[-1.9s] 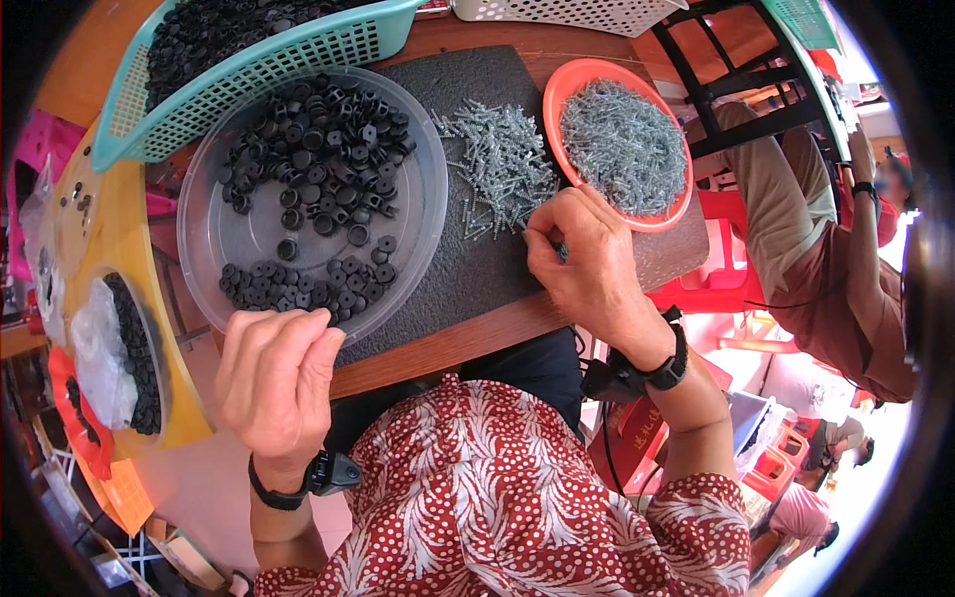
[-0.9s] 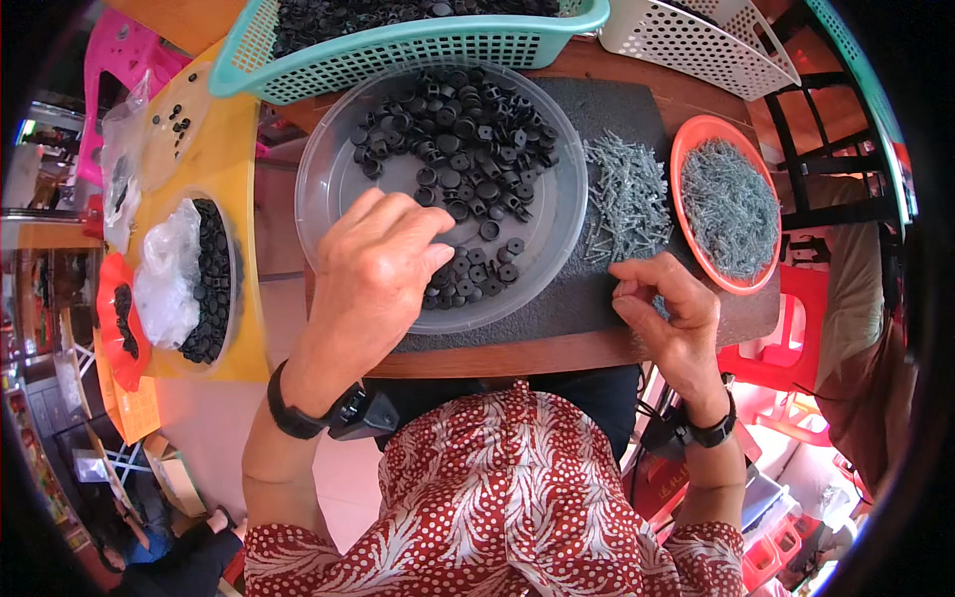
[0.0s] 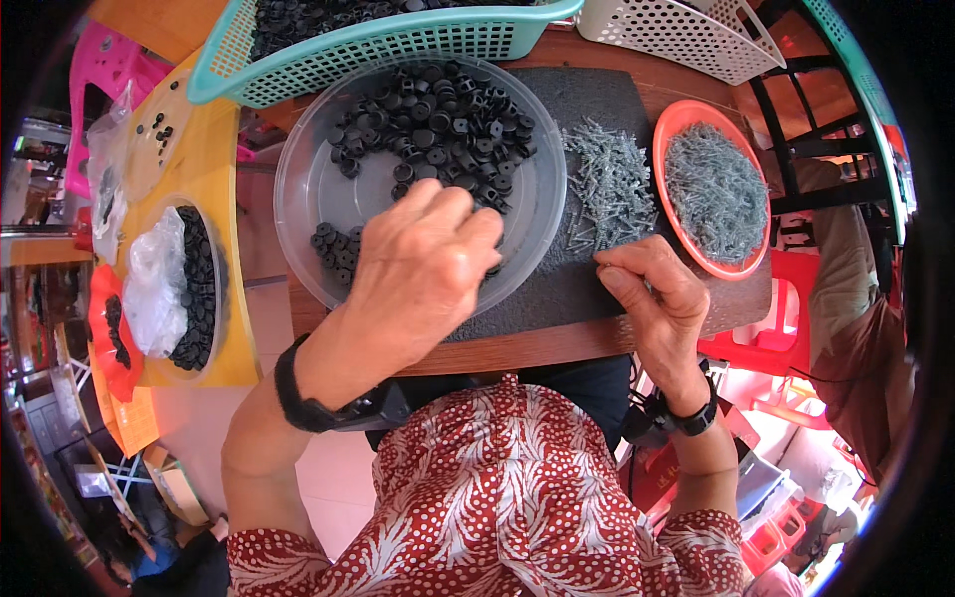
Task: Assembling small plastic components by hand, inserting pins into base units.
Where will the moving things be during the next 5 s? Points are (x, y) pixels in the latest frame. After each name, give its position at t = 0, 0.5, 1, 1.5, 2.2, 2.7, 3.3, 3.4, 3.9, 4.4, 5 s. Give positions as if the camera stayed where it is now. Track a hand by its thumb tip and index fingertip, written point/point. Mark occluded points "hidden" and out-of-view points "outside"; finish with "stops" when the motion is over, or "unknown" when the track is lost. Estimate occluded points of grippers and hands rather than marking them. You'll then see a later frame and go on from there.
black plastic base piece: hidden hidden (471, 259) (478, 265) (454, 258) (446, 249) (457, 267) (458, 268) (460, 273) stops
left hand: (481, 254)/(492, 229) (497, 252)/(488, 248) (456, 236)/(471, 233) (469, 266)/(477, 240) (447, 261)/(463, 229) (425, 248)/(455, 229) (429, 248)/(458, 240) (428, 251)/(457, 243) (446, 279)/(458, 250) (449, 291)/(451, 252) (449, 287)/(452, 253)
right hand: (610, 278)/(610, 262) (609, 283)/(605, 262) (517, 273)/(528, 253) (504, 261)/(512, 241) (505, 256)/(510, 241) (507, 266)/(511, 247) (496, 280)/(503, 244) (493, 285)/(502, 255) (506, 285)/(511, 258) (505, 283)/(507, 258) (500, 290)/(508, 269)

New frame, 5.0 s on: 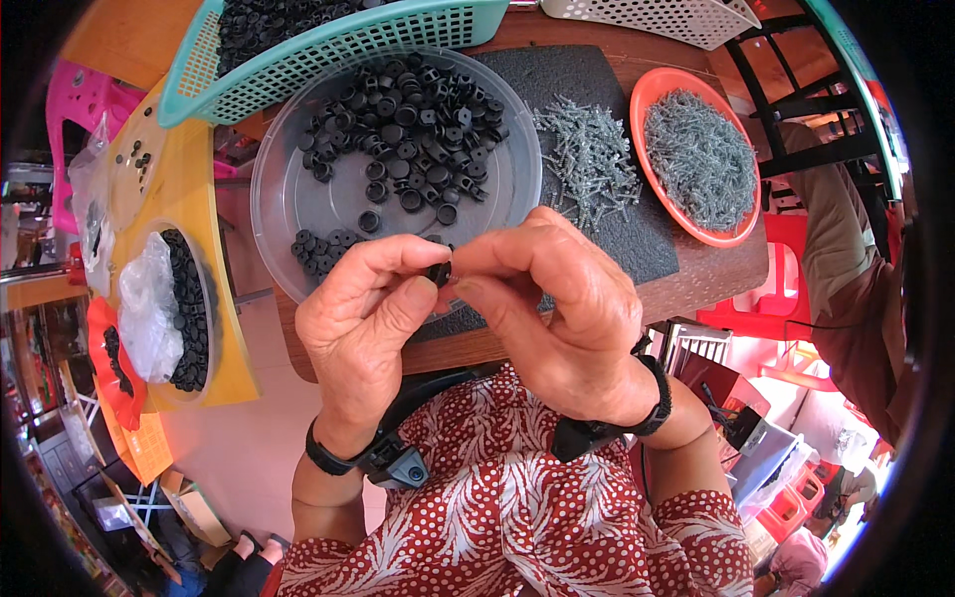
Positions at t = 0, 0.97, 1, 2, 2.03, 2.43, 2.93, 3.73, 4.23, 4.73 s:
black plastic base piece: (439, 273) (448, 283) (447, 281) (426, 278) (419, 276) (306, 282) (307, 274) (420, 274) (451, 292) (471, 302)
small metal spring pin: hidden hidden hidden (436, 284) (433, 284) (321, 276) (320, 266) (436, 266) (468, 288) (490, 300)
round black plastic cap: (369, 221) (369, 221) (369, 221) (369, 221) (369, 221) (369, 221) (394, 240) (457, 286) (485, 292) (503, 286)
left hand: (427, 282)/(428, 247) (434, 290)/(434, 260) (433, 289)/(432, 259) (417, 291)/(410, 250) (417, 293)/(409, 251) (290, 294)/(293, 266) (295, 286)/(290, 259) (401, 290)/(403, 257) (428, 308)/(422, 271) (468, 331)/(448, 284)
right hand: (481, 280)/(483, 256) (475, 285)/(479, 256) (473, 285)/(479, 255) (459, 292)/(453, 270) (458, 293)/(451, 270) (434, 228)/(417, 214) (399, 225)/(376, 212) (471, 303)/(467, 266) (494, 310)/(502, 260) (537, 273)/(489, 267)

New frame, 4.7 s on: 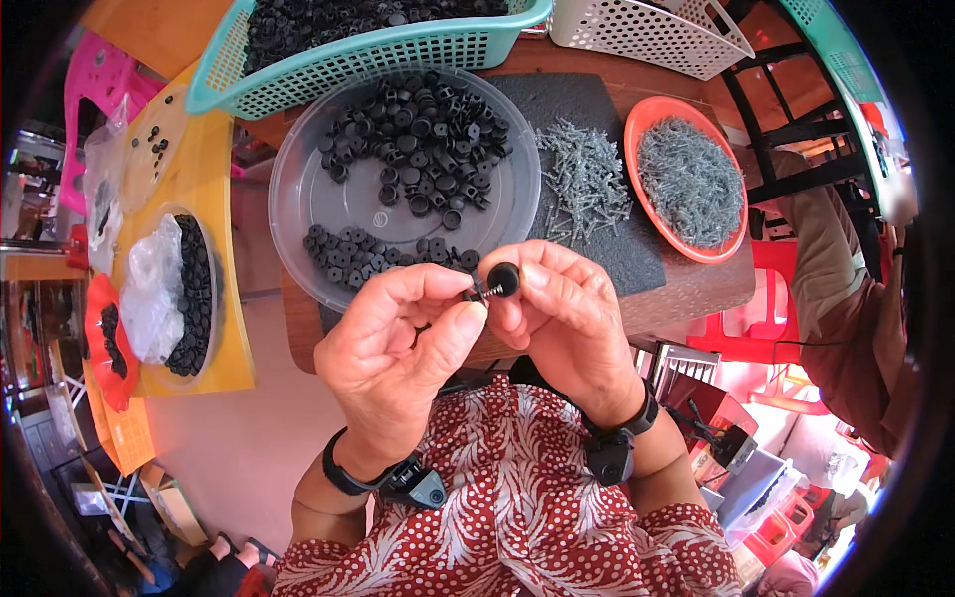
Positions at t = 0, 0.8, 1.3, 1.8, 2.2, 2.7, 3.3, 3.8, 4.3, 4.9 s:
black plastic base piece: (473, 293) (473, 295) (480, 303) (481, 306) (482, 308) (479, 306) (486, 309) (489, 316) stops
round black plastic cap: (503, 279) (492, 285) (496, 297) (500, 298) (501, 298) (495, 296) (494, 301) (497, 306) stops
right hand: (533, 269)/(490, 265) (515, 284)/(487, 261) (511, 308)/(497, 271) (516, 310)/(503, 271) (516, 301)/(503, 269) (512, 299)/(501, 267) (516, 307)/(497, 280) (517, 308)/(511, 288) (520, 312)/(515, 292) (515, 315)/(509, 302)

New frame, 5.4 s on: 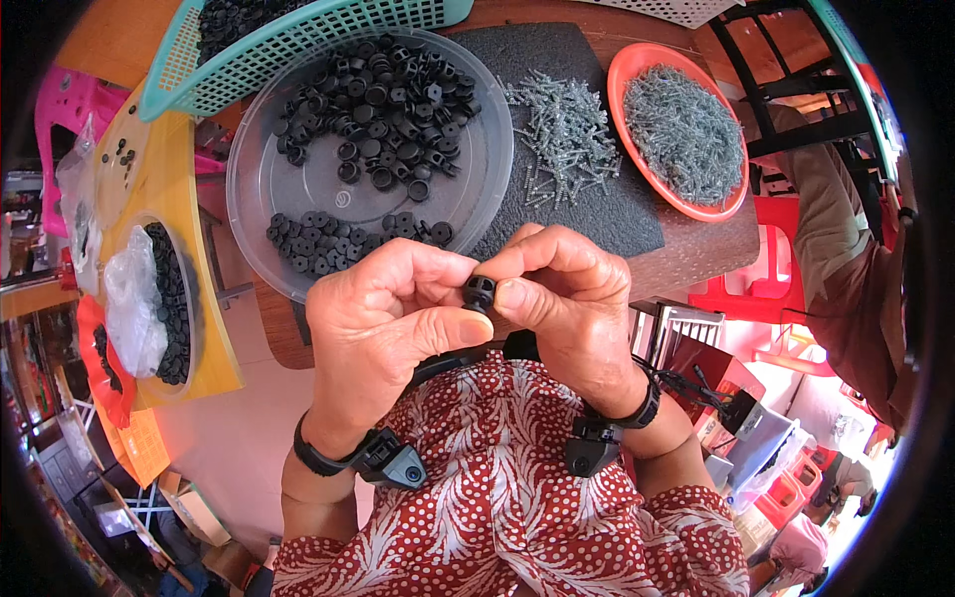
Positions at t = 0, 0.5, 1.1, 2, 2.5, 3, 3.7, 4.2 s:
left hand: (484, 317)/(466, 267) (490, 313)/(473, 266) (494, 309)/(474, 266) (510, 316)/(471, 278) (490, 311)/(476, 263) (319, 240)/(299, 211) (368, 177)/(374, 162) (363, 189)/(363, 172)
right hand: (497, 291)/(492, 279) (499, 292)/(497, 274) (500, 289)/(501, 274) (505, 293)/(500, 279) (499, 292)/(490, 255) outside (638, 22)/outside (593, 201)/(583, 188)

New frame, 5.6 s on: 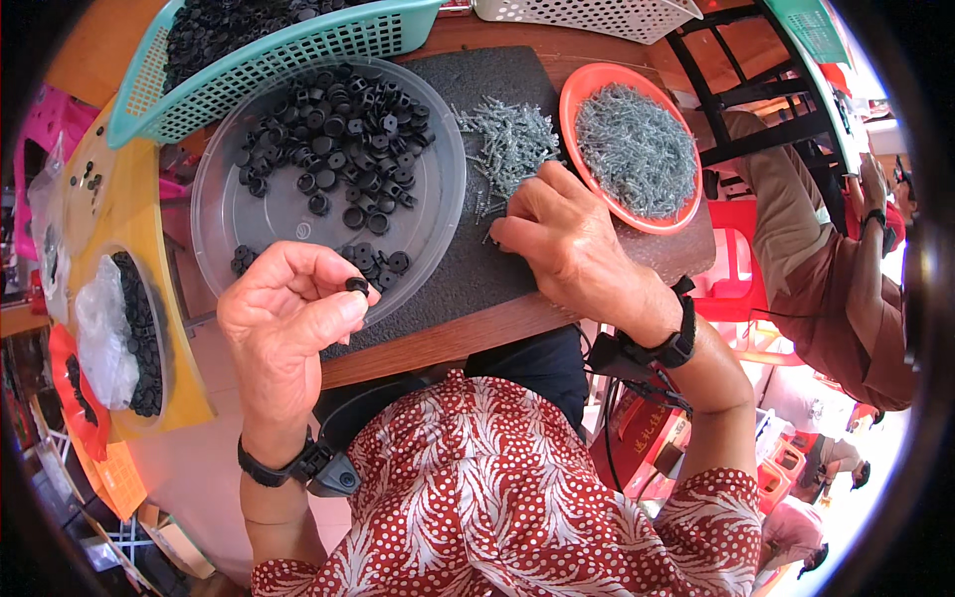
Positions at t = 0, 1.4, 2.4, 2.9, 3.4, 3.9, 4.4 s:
black plastic base piece: (357, 287) (403, 318) (416, 325) (402, 327) (383, 324) (366, 324) (285, 297)
small metal spring pin: (488, 237) (427, 309) (435, 325) (418, 324) (401, 322) (383, 323) (295, 287)
left hand: (351, 292)/(344, 267) (424, 339)/(390, 291) (412, 343)/(401, 302) (398, 343)/(391, 307) (375, 337)/(353, 269) (365, 336)/(372, 306) (272, 309)/(287, 284)
right hand: (528, 252)/(522, 240) (430, 324)/(430, 291) (434, 335)/(446, 312) (425, 343)/(431, 324) (411, 340)/(383, 306) (415, 325)/(367, 289) (354, 206)/(326, 203)

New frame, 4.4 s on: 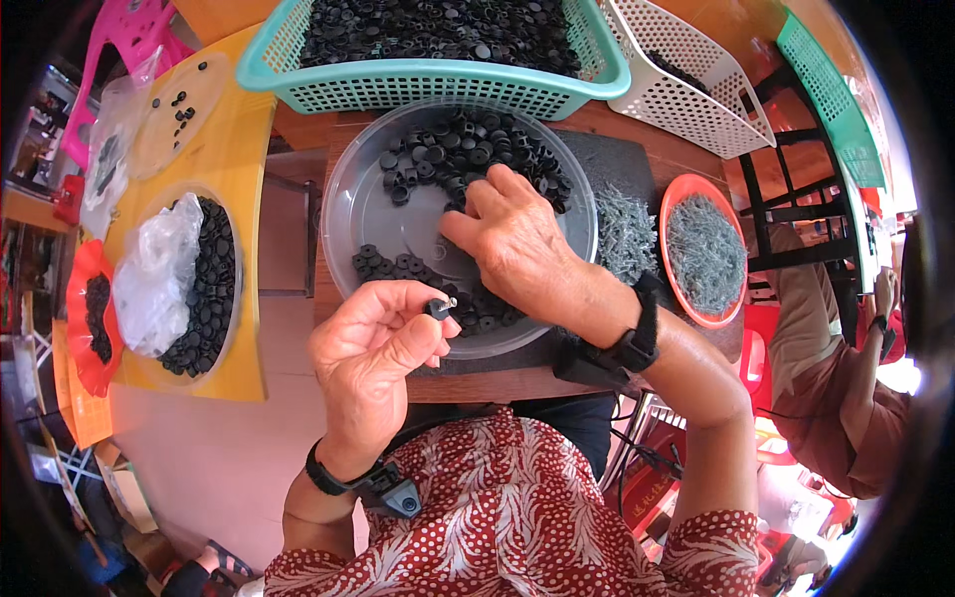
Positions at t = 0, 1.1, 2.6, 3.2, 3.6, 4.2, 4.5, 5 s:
black plastic base piece: (437, 309) (491, 320) (504, 330) (515, 343) (528, 347) (531, 349) (538, 353) (539, 352)
small metal spring pin: (451, 303) (502, 315) (517, 329) (529, 346) (541, 345) (539, 348) hidden hidden
round black plastic cap: hidden (519, 332) (527, 352) (549, 338) stops
left hand: (428, 317)/(434, 297) (486, 332)/(488, 305) (501, 336)/(501, 306) (517, 358)/(504, 322) (529, 364)/(519, 326) (533, 363)/(524, 331) (540, 364)/(533, 336) (539, 365)/(532, 334)
right hand: (484, 243)/(461, 233) (525, 351)/(538, 324) (534, 367)/(536, 332) (562, 350)/(555, 312) (558, 355)/(555, 317) (556, 358)/(555, 321) (563, 361)/(559, 326) (564, 354)/(559, 323)

